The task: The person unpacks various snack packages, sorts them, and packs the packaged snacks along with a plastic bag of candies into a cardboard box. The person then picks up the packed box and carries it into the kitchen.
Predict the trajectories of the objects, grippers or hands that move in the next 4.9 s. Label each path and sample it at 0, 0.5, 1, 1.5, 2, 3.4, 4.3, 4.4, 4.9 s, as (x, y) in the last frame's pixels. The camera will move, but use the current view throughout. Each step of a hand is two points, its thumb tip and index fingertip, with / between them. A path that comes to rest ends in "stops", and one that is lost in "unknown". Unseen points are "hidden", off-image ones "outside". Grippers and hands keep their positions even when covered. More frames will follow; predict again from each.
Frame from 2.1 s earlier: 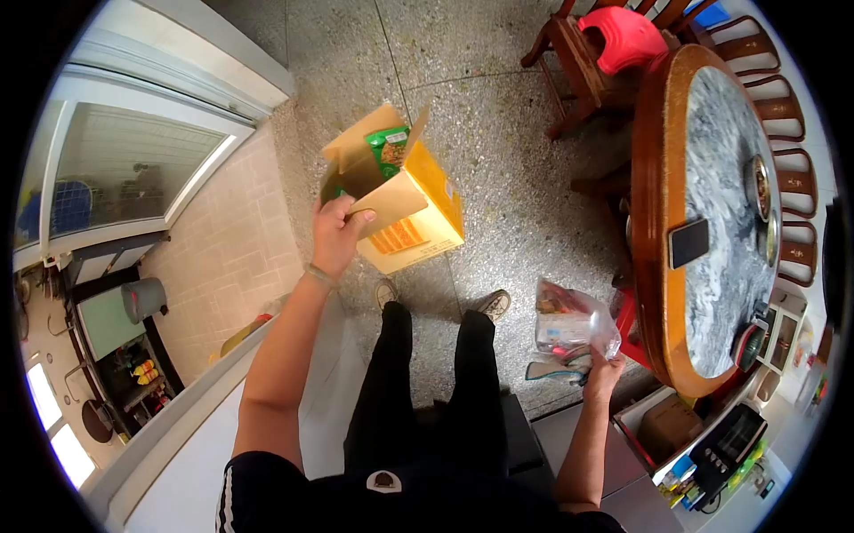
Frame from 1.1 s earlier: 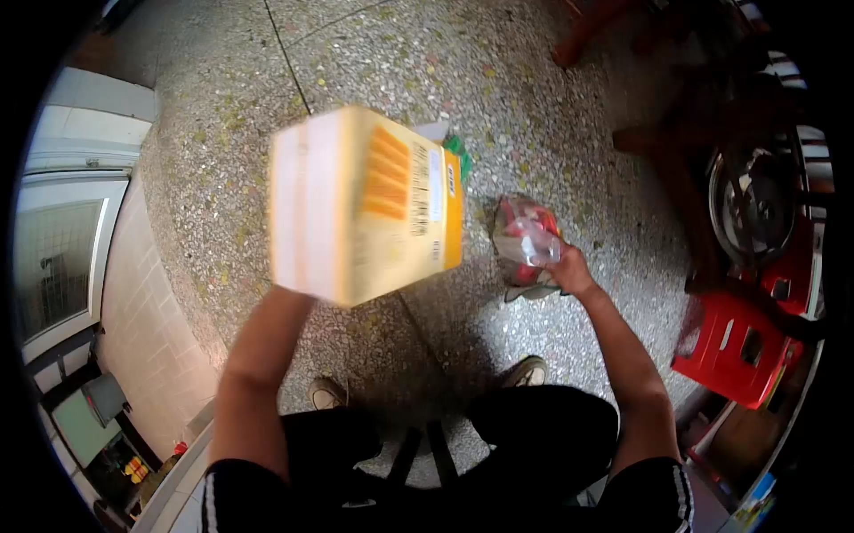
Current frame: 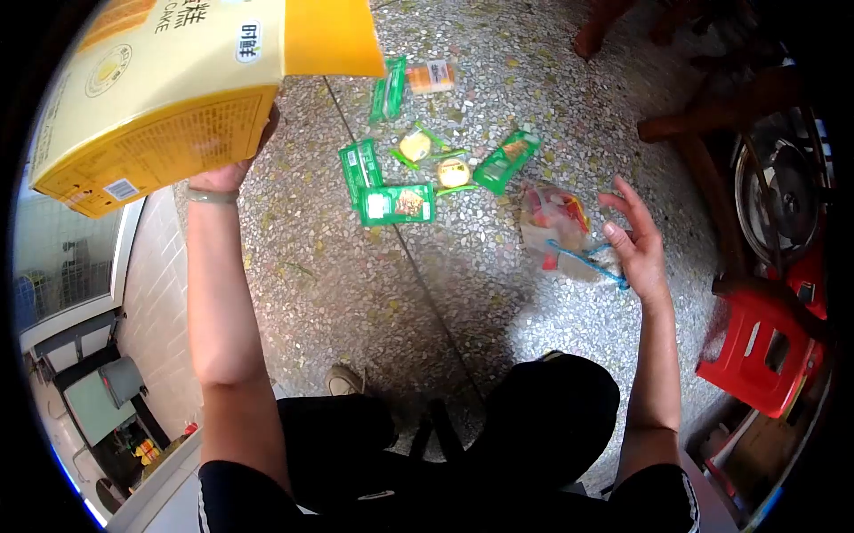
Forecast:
yellow cardboard box: (187, 93) (239, 90) (237, 120) (274, 129) (303, 100) (276, 131) (513, 148) (515, 148) (552, 175)
cloth with blue trim: (587, 263) (588, 268) (583, 264) (565, 264) (614, 176) (601, 254) (590, 320) (593, 326) (630, 317)
left hand: (195, 101)/(226, 78) (185, 134)/(213, 99) (212, 131)/(232, 115) (242, 141)/(267, 125) (280, 95)/(313, 76) (289, 184)/(289, 182) (383, 123)/(347, 18) (341, 101)/(337, 9) (386, 176)/(387, 144)
right hand: (604, 226)/(620, 180) (608, 232)/(620, 194) (603, 232)/(611, 199) (580, 221)/(578, 187) (711, 193)/(666, 112) (633, 204)/(608, 203) (624, 269)/(604, 201) (632, 276)/(611, 194) (679, 250)/(645, 177)

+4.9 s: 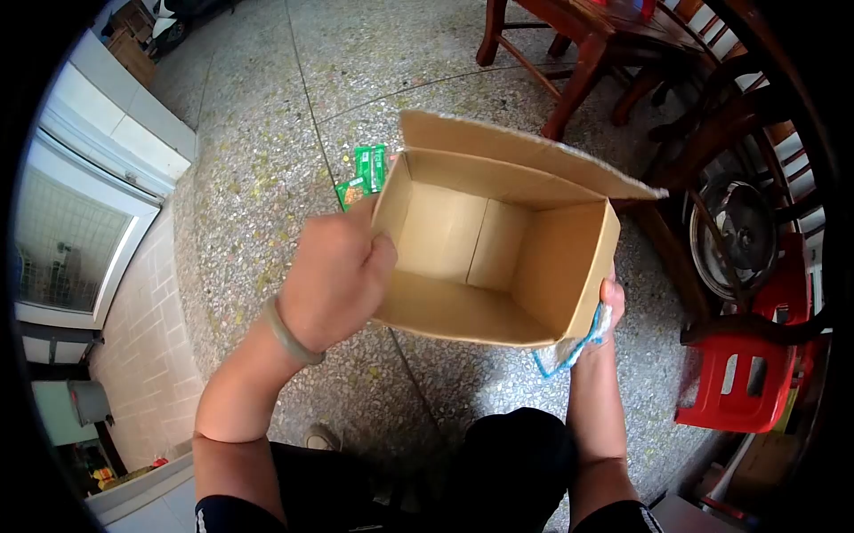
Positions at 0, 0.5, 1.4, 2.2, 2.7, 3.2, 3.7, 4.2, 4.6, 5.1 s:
yellow cardboard box: (494, 240) (486, 233) (481, 236) (246, 295) (280, 305) (232, 300) (298, 269) (392, 278) (310, 225) (359, 226)
cloth with blue trim: (571, 346) (570, 345) (567, 348) (509, 299) (477, 306) (515, 277) (411, 278) (339, 206) (474, 268) (482, 263)
left hand: (387, 236)/(388, 217) (369, 229)/(368, 217) (366, 227)/(365, 207) (264, 295)/(260, 289) (262, 306)/(258, 300) (234, 281)/(245, 271) (289, 257)/(316, 244) (314, 255)/(346, 246) (353, 288)/(316, 306) (301, 258)/(267, 220)
right hand: (603, 287)/(575, 239) (602, 282)/(574, 230) (597, 290)/(571, 232) (527, 236)/(508, 245) (482, 244)/(470, 256) (540, 236)/(512, 239) (389, 250)/(388, 225) (358, 253)/(338, 231) (495, 216)/(468, 217) (448, 261)/(465, 222)

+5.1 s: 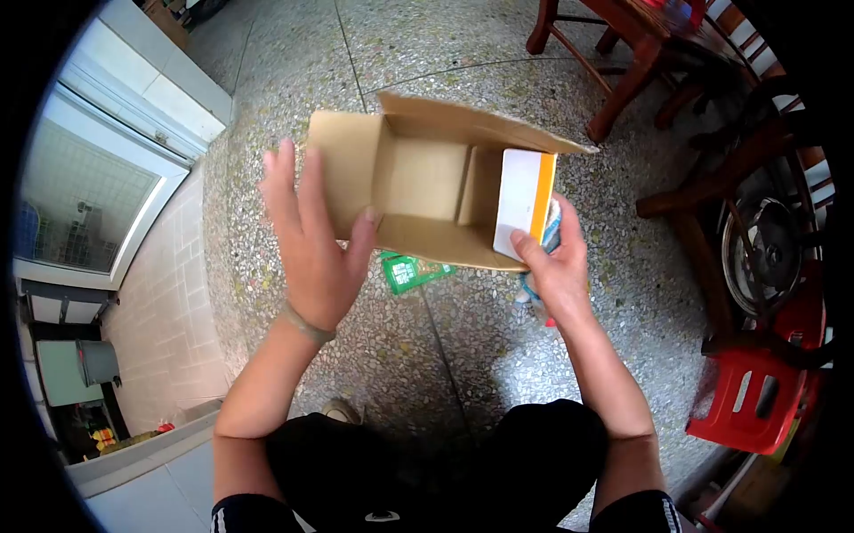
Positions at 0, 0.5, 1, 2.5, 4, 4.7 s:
yellow cardboard box: (434, 187) (454, 185) (458, 191) (438, 224) (443, 226) (309, 301)
cloth with blue trim: (547, 240) (567, 231) (564, 227) (545, 232) (527, 305) (567, 299)
left hand: (369, 212)/(339, 165) (363, 222)/(328, 154) (366, 222)/(342, 163) (373, 237)/(363, 192) (360, 228)/(366, 184) (259, 227)/(299, 224)
right hand: (515, 234)/(533, 197) (533, 229)/(552, 188) (528, 230)/(545, 187) (513, 240)/(539, 167) (535, 309)/(495, 258) (553, 293)/(554, 266)

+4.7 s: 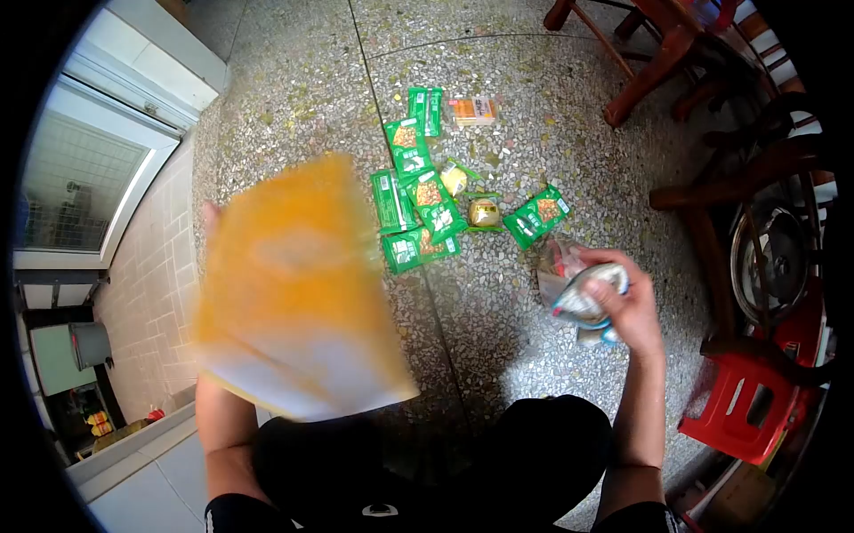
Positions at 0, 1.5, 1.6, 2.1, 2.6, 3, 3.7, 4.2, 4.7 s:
yellow cardboard box: (300, 290) (274, 248) (274, 246) (274, 248) (274, 249) (275, 177) stops
cloth with blue trim: (591, 298) (541, 340) stops
green snack packet: (536, 216) (536, 216) (536, 216) (536, 216) (536, 216) (536, 216) (537, 223) (418, 239) (398, 206)
strip of two green snack packets: (420, 177) (419, 176) (418, 174) (414, 163) (440, 223) (470, 238) (372, 300) (360, 295) (334, 276)
green snack packet: (391, 201) (391, 201) (391, 201) (391, 201) (391, 201) (391, 201) (391, 201) (391, 201) (379, 173)
green snack packet: (420, 248) (420, 248) (420, 248) (420, 248) (420, 248) (420, 248) (420, 248) (420, 248) (378, 217)
left hand: (243, 204)/(289, 200) (319, 277)/(300, 260) (319, 277)/(303, 263) (316, 275)/(302, 263) (316, 274)/(298, 265) (331, 281)/(322, 267) (365, 297)/(379, 301) (353, 297)/(359, 288) (319, 279)/(324, 267)
right hand: (579, 292)/(580, 261) (439, 205)/(455, 193) (437, 207)/(458, 192) (428, 169)/(448, 170) (483, 230)/(482, 222) (492, 249)/(488, 240) (553, 216)/(566, 215) (422, 235)/(417, 217) (384, 192)/(390, 186)

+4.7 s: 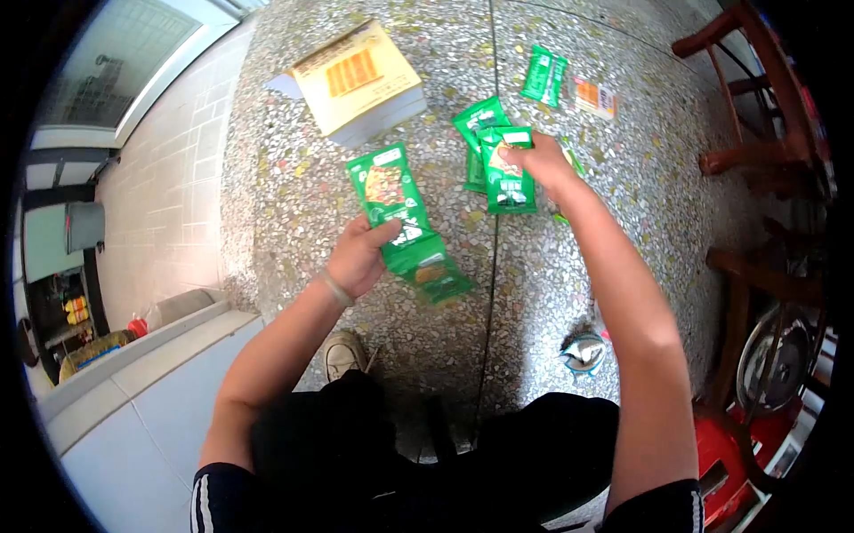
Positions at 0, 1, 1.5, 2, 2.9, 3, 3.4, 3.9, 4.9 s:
yellow cardboard box: (358, 84) (358, 84) (358, 84) (365, 83) (395, 116) (420, 152) (433, 217) (423, 225) (415, 231)
green snack packet: (508, 169) (511, 301) (503, 303) (577, 286) (642, 288) (657, 286) (687, 314) (631, 278) (578, 296)
strip of two green snack packets: (403, 220) (423, 177) (472, 266) (529, 250) (607, 251) (624, 245) (660, 273) (602, 263) hidden
green snack packet: (480, 120) (487, 254) hidden hidden hidden hidden hidden hidden hidden
left hand: (397, 224)/(405, 210) (355, 172)/(367, 155) (475, 296)/(487, 271) (331, 29)/(298, 7) (359, 99)/(341, 88) (387, 131)/(367, 113) (446, 290)/(457, 264) (456, 288)/(514, 251) (464, 266)/(502, 257)
right hand: (501, 149)/(503, 143) (505, 305)/(492, 236) (502, 306)/(495, 252) (580, 267)/(574, 215) (647, 271)/(644, 236) (663, 268)/(659, 230) (706, 295)/(691, 246) (641, 264)/(655, 240) (594, 127)/(604, 89)

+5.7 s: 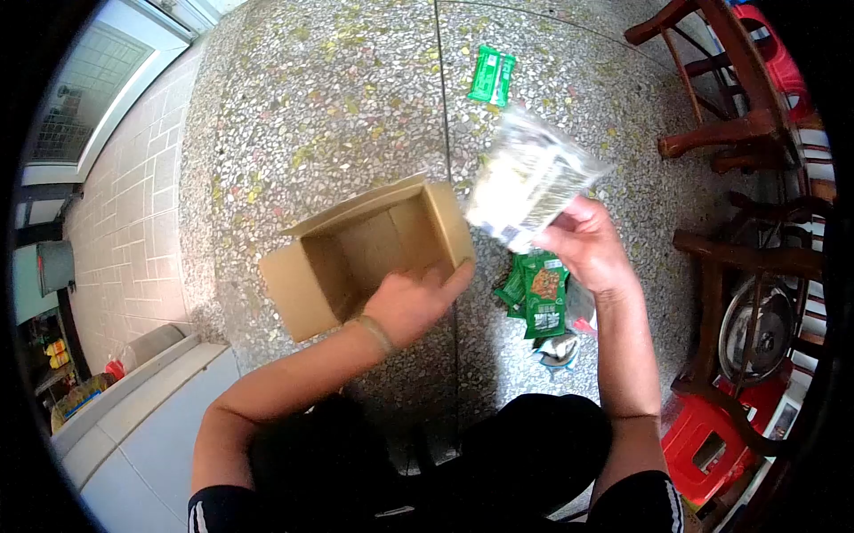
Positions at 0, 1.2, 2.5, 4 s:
yellow cardboard box: (371, 253) (391, 258) (394, 247) (392, 258)
orange and clear cake packet: (531, 180) (401, 269) stops
round cake in green-edged wrapper: hidden (597, 153) (369, 231) (369, 231)
green snack packet: (492, 76) (492, 76) (481, 106) (392, 247)
green snack packet: (544, 296) (544, 296) (544, 296) (546, 257)
left hand: (429, 292)/(466, 265) (434, 299)/(476, 268) (321, 228)/(331, 194) (360, 257)/(358, 241)
right hand: (529, 237)/(520, 191) (604, 184)/(601, 156) (486, 132)/(490, 118) (545, 258)/(601, 241)

